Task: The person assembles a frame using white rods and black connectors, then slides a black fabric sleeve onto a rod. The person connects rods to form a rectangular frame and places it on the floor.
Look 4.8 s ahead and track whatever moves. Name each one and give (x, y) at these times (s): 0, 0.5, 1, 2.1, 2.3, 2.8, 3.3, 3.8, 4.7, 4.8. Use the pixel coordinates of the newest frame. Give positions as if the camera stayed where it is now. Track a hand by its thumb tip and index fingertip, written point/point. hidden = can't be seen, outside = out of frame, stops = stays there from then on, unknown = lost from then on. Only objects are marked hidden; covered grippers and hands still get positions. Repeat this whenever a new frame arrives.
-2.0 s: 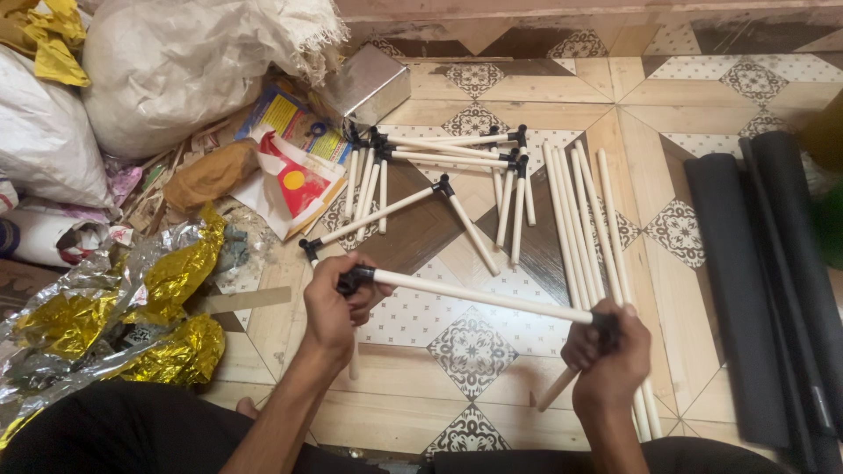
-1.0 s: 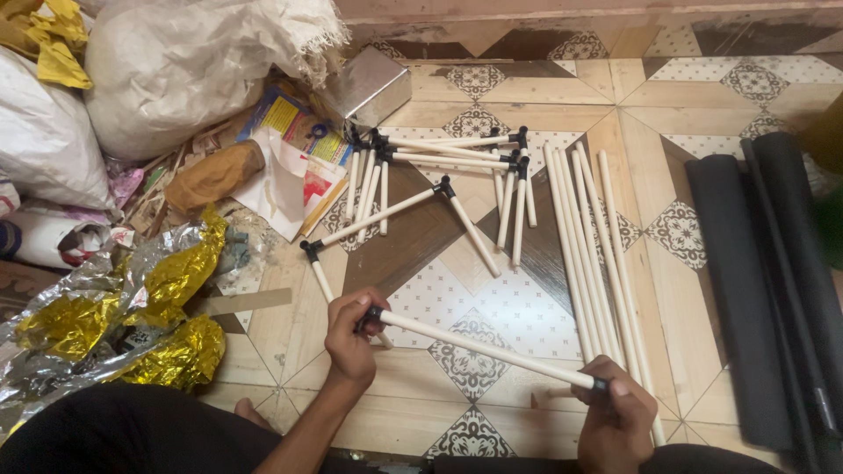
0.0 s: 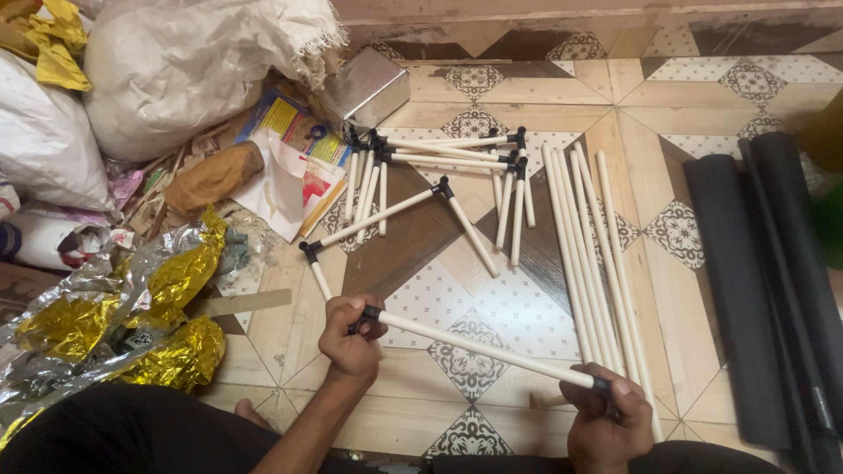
U-shaped white rod frame with black connectors: (485, 349) (482, 353) (490, 343) (489, 319) (486, 313) (519, 276) (483, 287) (473, 283) (461, 254) (462, 256)
left hand: (352, 306)/(360, 310) (350, 297)/(367, 329) (361, 294)/(374, 317) (354, 285)/(377, 293) (359, 283)/(378, 300) (349, 249)/(388, 264) (367, 265)/(390, 278) (369, 257)/(386, 276) (377, 301)/(361, 268) (383, 299)/(365, 272)
right hand: (628, 383)/(575, 365) (628, 382)/(583, 404) (634, 380)/(590, 367) (637, 352)/(587, 346) (622, 335)/(576, 333) (666, 323)/(611, 352) (595, 310)/(567, 329) (583, 317)/(552, 333) (553, 337)/(553, 341) (551, 342)/(554, 338)

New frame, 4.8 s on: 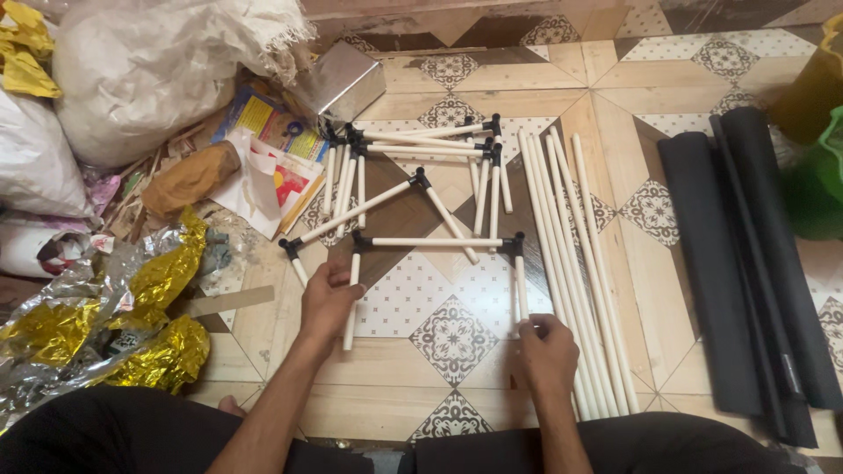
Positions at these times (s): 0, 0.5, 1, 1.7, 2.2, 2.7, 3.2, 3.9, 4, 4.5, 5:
U-shaped white rod frame with black connectors: (436, 242) (435, 241) (426, 237) (371, 248) (346, 222) (371, 222) (425, 222) (402, 151) (401, 144) (409, 132) (408, 128)
U-shaped white rod frame with black connectors: (356, 211) (356, 211) (356, 211) (356, 211) (344, 210) (373, 207) (430, 210) (411, 143) (412, 136) (418, 124) (417, 117)
left hand: (359, 288)/(342, 263) (361, 288)/(344, 270) (348, 306)/(341, 298) (315, 316)/(296, 311) (310, 293)/(285, 292) (307, 277)/(305, 272) (343, 256)/(334, 261) (334, 184)/(324, 188) (335, 178)/(324, 178) (363, 175)/(326, 157) (367, 181)/(329, 156)
right hand: (525, 323)/(530, 319) (525, 325)/(531, 310) (506, 314)/(519, 305) (477, 296)/(482, 281) (447, 241)/(457, 237) (471, 270)/(482, 256) (510, 304)/(522, 294) (476, 217)/(497, 216) (470, 211)/(493, 208) (472, 200)/(500, 178) (509, 261)/(522, 252)

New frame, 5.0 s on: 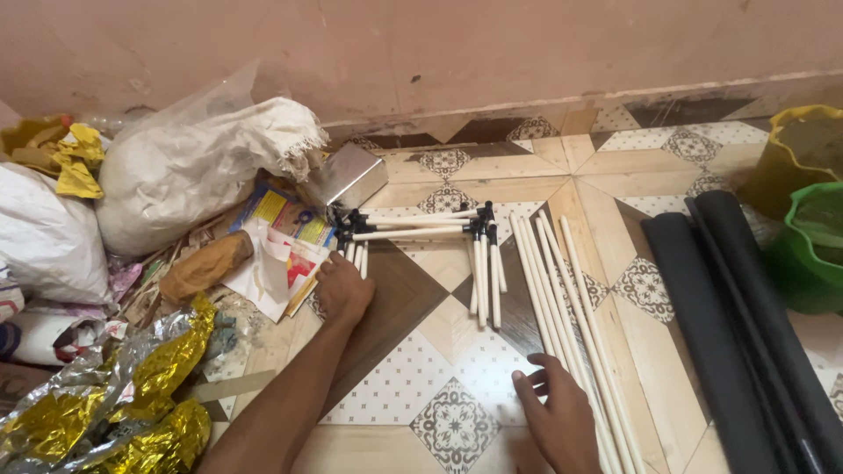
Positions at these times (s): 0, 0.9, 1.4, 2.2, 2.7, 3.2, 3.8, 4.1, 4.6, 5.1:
long white rod: (548, 349) (548, 349) (546, 372) (445, 333) (532, 285) (595, 337) (598, 346) (590, 343) (589, 341) (597, 347)
left hand: (370, 282)/(334, 259) (398, 304)/(385, 296) (389, 368)/(392, 362) (403, 367)/(424, 383) (426, 375)/(439, 390) (422, 373)/(433, 386) (413, 372)/(425, 377) (415, 373)/(428, 378) (419, 374)/(431, 379) (422, 375)/(433, 379)
right hand: (516, 375)/(530, 362) (561, 411)/(571, 409) (551, 399)/(565, 407) (453, 399)/(447, 379) (524, 370)/(531, 349) (604, 368)/(611, 355) (609, 393)/(612, 378) (607, 394)/(609, 374) (607, 395)/(607, 381) (553, 394)/(620, 380)

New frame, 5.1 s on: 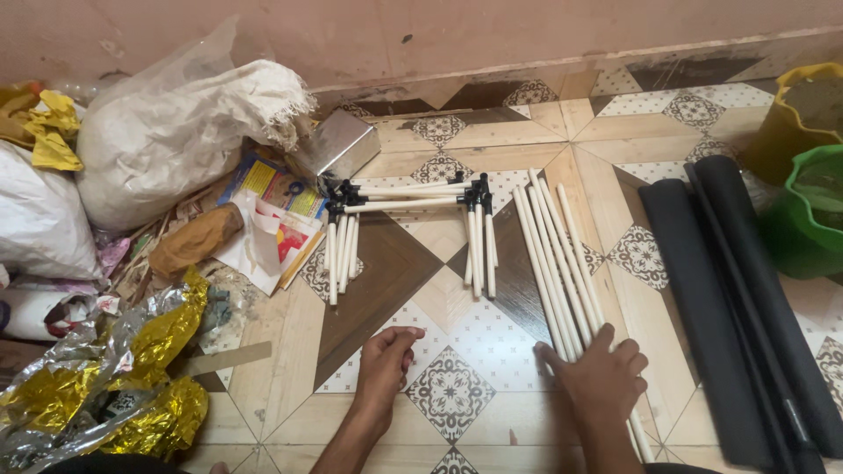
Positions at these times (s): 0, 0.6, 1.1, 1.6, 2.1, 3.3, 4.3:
right hand: (541, 351)/(606, 338) (550, 344)/(595, 333) (518, 314)/(564, 273) (545, 309)/(588, 291) (540, 321)/(593, 297) (547, 331)/(593, 307) (560, 347)/(611, 357)

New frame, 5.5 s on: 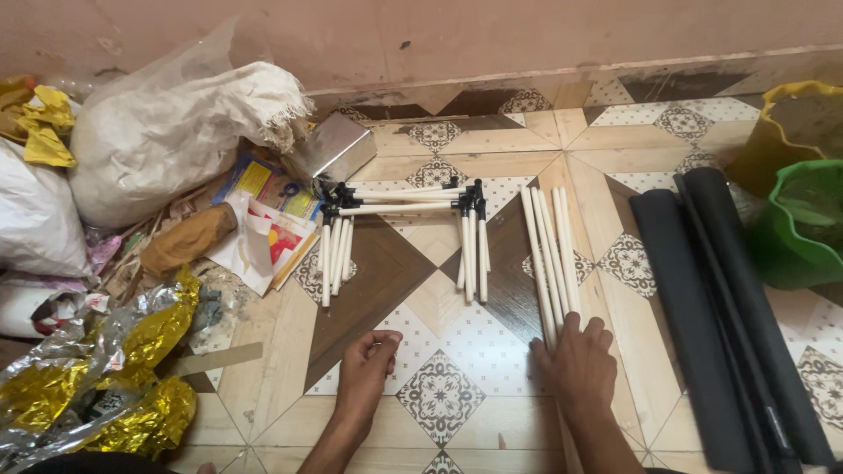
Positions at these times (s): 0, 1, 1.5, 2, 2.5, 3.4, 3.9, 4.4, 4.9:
long white rod: hidden (577, 327) (617, 267) (469, 338) (455, 335) (287, 316) (279, 361) (271, 366) (262, 365)
black fabric sleeve: (757, 313) (757, 313) (757, 313) (757, 313) (751, 296) (562, 257) (533, 265) (525, 261) (535, 248)
left hand: (394, 341)/(401, 340) (355, 306)/(361, 317) (400, 322)/(410, 327) (436, 325)/(448, 318) (401, 316)/(415, 312) (247, 315)/(259, 305) (221, 368)/(232, 350) (216, 379)/(229, 355) (227, 377)/(237, 352)
right hand: (533, 344)/(571, 335) (575, 347)/(592, 350) (621, 281)/(629, 281) (516, 362)/(519, 355) (761, 405)/(790, 392) (599, 285)/(597, 286) (568, 305)/(562, 292) (566, 296)/(560, 283) (566, 284)/(562, 273)

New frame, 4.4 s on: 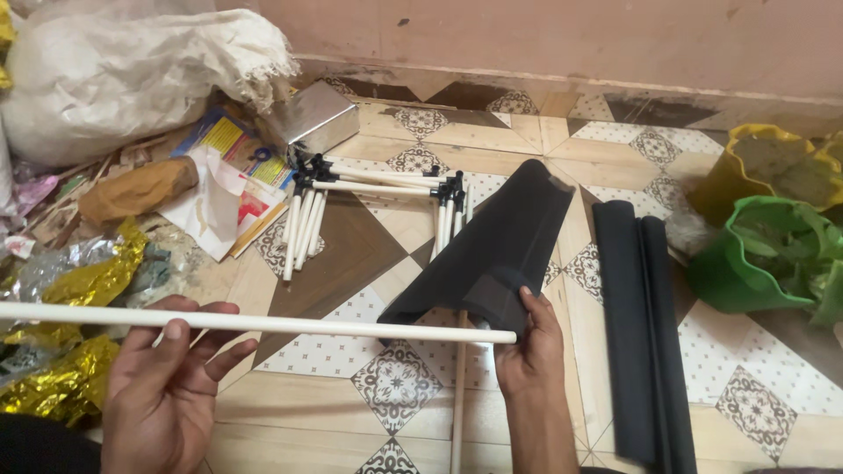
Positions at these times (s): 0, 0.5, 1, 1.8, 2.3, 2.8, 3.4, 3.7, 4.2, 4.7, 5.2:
long white rod: (230, 323) (223, 319) (241, 320) (279, 293) (348, 294) (357, 306) (361, 311) (369, 309) (364, 312) (353, 309) (389, 323)
black fabric sleeve: (494, 253) (505, 244) (527, 222) (512, 231) (516, 268) (531, 298) (516, 300) (511, 287) (495, 284) (487, 299) (572, 298)
left hand: (171, 327)/(188, 306) (185, 326)/(198, 303) (197, 332)/(192, 316) (252, 297)/(257, 288) (302, 289)/(310, 288) (325, 298)/(328, 298) (326, 298)/(329, 291) (322, 297)/(327, 295) (331, 299)/(339, 295) (328, 301)/(335, 299) (315, 300)/(334, 308)
right hand: (526, 291)/(522, 279) (527, 280)/(525, 270) (557, 279)/(549, 274) (521, 281)/(515, 274) (501, 306)/(500, 299) (455, 314)/(454, 315) (445, 319)/(443, 324) (440, 322)/(444, 318) (438, 302)/(416, 303) (526, 326)/(507, 312) (530, 317)/(505, 312)

